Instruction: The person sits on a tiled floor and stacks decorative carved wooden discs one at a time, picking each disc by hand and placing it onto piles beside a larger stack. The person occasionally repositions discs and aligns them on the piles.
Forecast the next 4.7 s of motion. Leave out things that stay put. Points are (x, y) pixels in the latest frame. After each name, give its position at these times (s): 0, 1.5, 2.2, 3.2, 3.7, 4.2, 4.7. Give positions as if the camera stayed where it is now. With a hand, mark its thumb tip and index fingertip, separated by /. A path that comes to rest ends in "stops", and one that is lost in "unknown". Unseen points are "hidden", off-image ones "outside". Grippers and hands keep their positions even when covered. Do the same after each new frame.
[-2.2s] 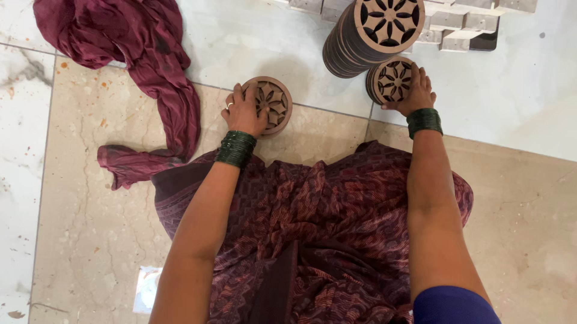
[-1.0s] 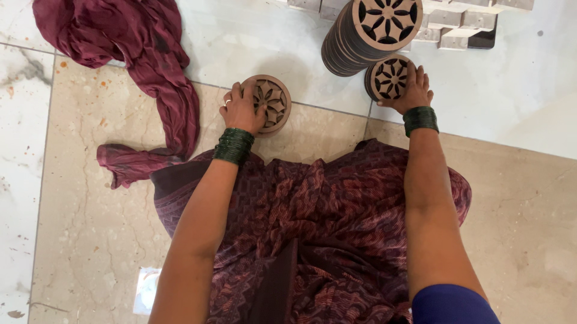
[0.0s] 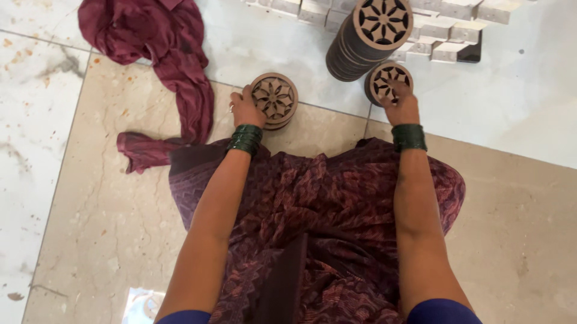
carved wooden flower disc: (273, 98) (293, 111) (338, 110) (397, 84) (393, 87) stops
left hand: (257, 110)/(249, 85) (279, 113)/(275, 88) (287, 113)/(283, 95) (270, 111)/(256, 91) (270, 120)/(257, 92) stops
right hand: (382, 98)/(389, 82) (303, 139)/(309, 123) (351, 133)/(356, 117) (400, 104)/(411, 97) (394, 112)/(405, 103) (389, 113)/(400, 104) (395, 108)/(401, 103)

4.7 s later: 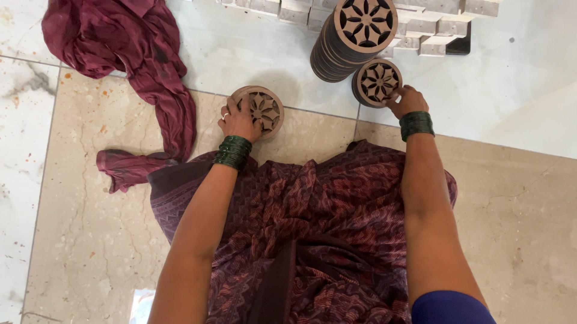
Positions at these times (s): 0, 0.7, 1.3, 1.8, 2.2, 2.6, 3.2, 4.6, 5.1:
carved wooden flower disc: (259, 111) (260, 111) (263, 112) (263, 114) (263, 113) (267, 116) (283, 120) (406, 74) (384, 78)
left hand: (258, 124)/(244, 94) (263, 118)/(249, 91) (263, 115)/(244, 88) (264, 118)/(244, 90) (265, 118)/(243, 89) (273, 115)/(251, 96) (286, 116)/(270, 86) (270, 125)/(239, 90) (272, 135)/(240, 91)
right hand: (386, 103)/(392, 97) (360, 105)/(362, 87) (410, 304)/(463, 312) unknown

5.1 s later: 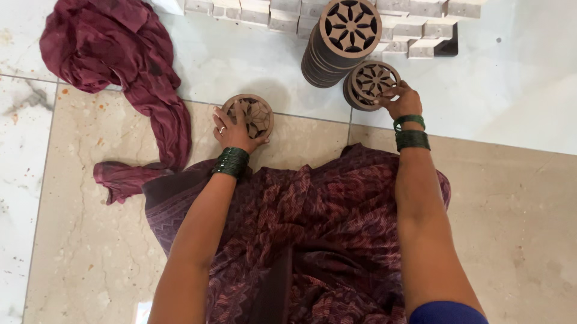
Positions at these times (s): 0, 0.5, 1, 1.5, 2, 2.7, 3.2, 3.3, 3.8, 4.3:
right hand: (376, 103)/(385, 95) (376, 113)/(384, 102) (379, 111)/(383, 102) (374, 110)/(375, 91) (370, 114)/(373, 94) (370, 114)/(373, 96) (368, 113)/(372, 97) (367, 112)/(371, 97) (368, 113)/(372, 98) (378, 110)/(385, 93)

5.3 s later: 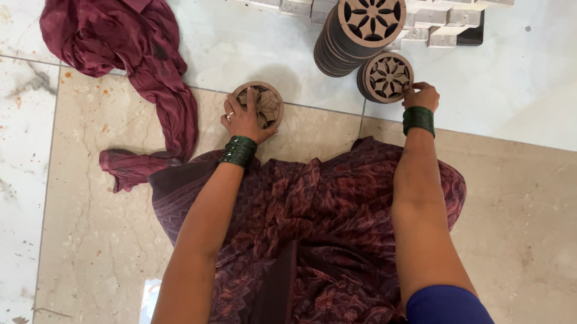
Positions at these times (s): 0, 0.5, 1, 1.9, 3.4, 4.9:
carved wooden flower disc: (257, 106) (257, 106) (257, 106) (257, 106) (294, 109) (298, 108)
left hand: (275, 134)/(248, 88) (274, 134)/(248, 87) (274, 135)/(249, 88) (274, 135)/(249, 89) (296, 142)/(293, 89) (288, 109)/(281, 92)
right hand: (407, 85)/(411, 86) (406, 82)/(411, 78) (406, 80)/(411, 73) (404, 83)/(411, 75) (319, 117)/(314, 109) (305, 138)/(308, 126)

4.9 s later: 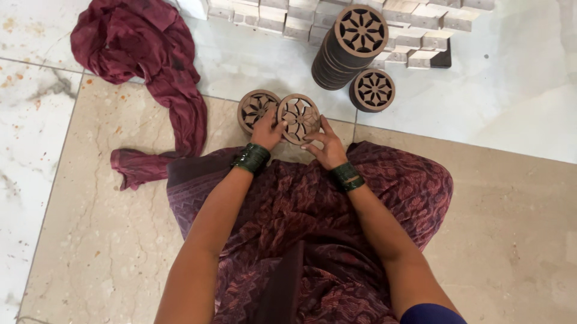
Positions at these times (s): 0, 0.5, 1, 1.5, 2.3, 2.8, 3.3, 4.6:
carved wooden flower disc: (298, 119) (377, 91) (399, 82) (377, 91) stops
carved wooden flower disc: (260, 111) (260, 111) (260, 111) (260, 111) (261, 114) (270, 110) (275, 108) (282, 107)
left hand: (286, 122)/(281, 107) (275, 118)/(275, 104) (271, 125)/(271, 109) (279, 142)/(253, 99) (276, 141)/(252, 99) (285, 138)/(263, 94) (290, 136)/(267, 92) (300, 129)/(273, 85)
right hand: (303, 148)/(305, 137) (377, 118)/(385, 108) (393, 103)/(402, 98) (374, 111)/(383, 104) (379, 109)/(385, 103) (347, 116)/(346, 110) (289, 176)/(283, 168) (282, 167)/(285, 166)

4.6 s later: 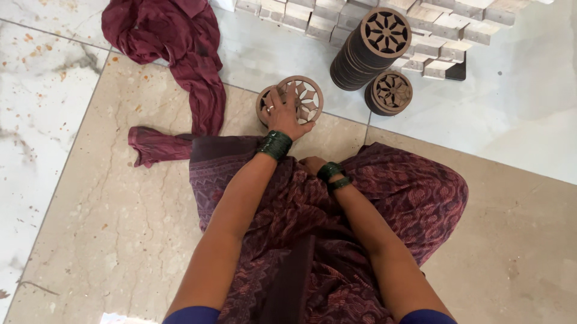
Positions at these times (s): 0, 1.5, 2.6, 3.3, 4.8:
carved wooden flower disc: (299, 101) (277, 107) stops
left hand: (312, 127)/(291, 81) (291, 131)/(269, 90) (289, 132)/(266, 94) stops
right hand: (290, 164)/(293, 163) (396, 119)/(395, 114) (395, 120)/(391, 118) (393, 120)/(389, 118) (386, 121)/(387, 116)

